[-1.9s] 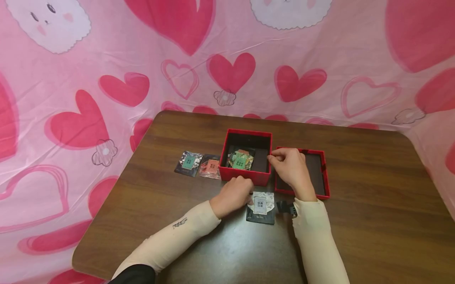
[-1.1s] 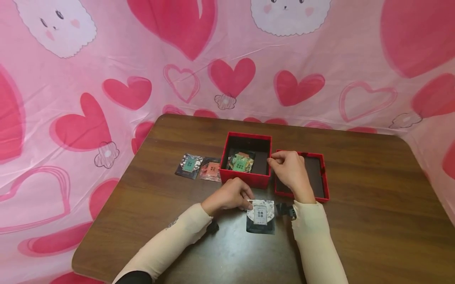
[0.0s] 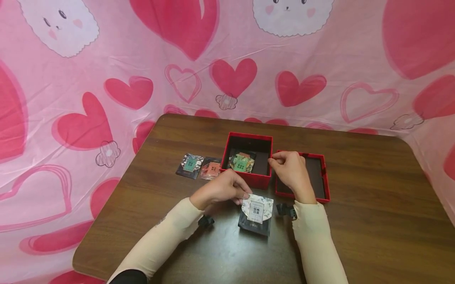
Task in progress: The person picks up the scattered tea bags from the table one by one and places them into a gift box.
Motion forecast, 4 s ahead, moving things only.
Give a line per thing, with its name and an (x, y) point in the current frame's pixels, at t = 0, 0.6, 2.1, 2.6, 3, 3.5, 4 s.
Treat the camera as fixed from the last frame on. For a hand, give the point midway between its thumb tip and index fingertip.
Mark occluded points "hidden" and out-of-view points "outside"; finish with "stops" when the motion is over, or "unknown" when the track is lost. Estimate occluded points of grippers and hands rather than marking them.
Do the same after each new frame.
white and black tea bag: (256, 214) (252, 192) (247, 148) (242, 161) stops
left hand: (250, 199) (246, 178) (239, 135) (232, 136) (224, 137) (212, 141) (199, 147)

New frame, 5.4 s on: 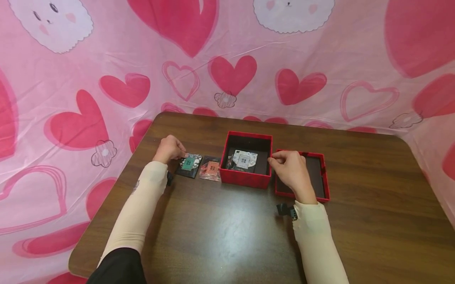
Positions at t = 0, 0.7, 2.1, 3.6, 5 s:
teal and black tea bag: (188, 165) (189, 165) (191, 154) (234, 148) (242, 158)
left hand: (185, 155) (184, 156) (184, 142) (228, 135) (221, 137)

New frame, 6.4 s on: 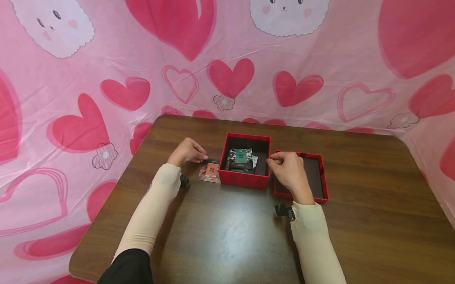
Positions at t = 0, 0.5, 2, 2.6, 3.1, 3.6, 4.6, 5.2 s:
coral red and black tea bag: (210, 170) (210, 170) (210, 170) (208, 169) (207, 161) (204, 152) (222, 149) (235, 148)
left hand: (206, 157) (205, 160) (203, 160) (204, 156) (200, 148) (197, 140) (215, 136) (228, 135)

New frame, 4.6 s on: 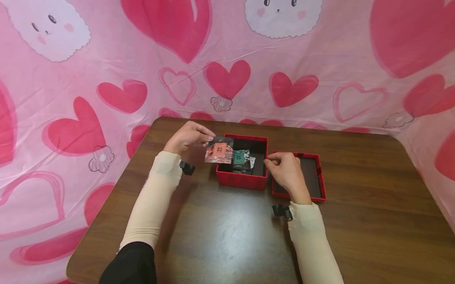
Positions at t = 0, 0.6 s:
coral red and black tea bag: (219, 150) (232, 149)
left hand: (212, 137) (225, 136)

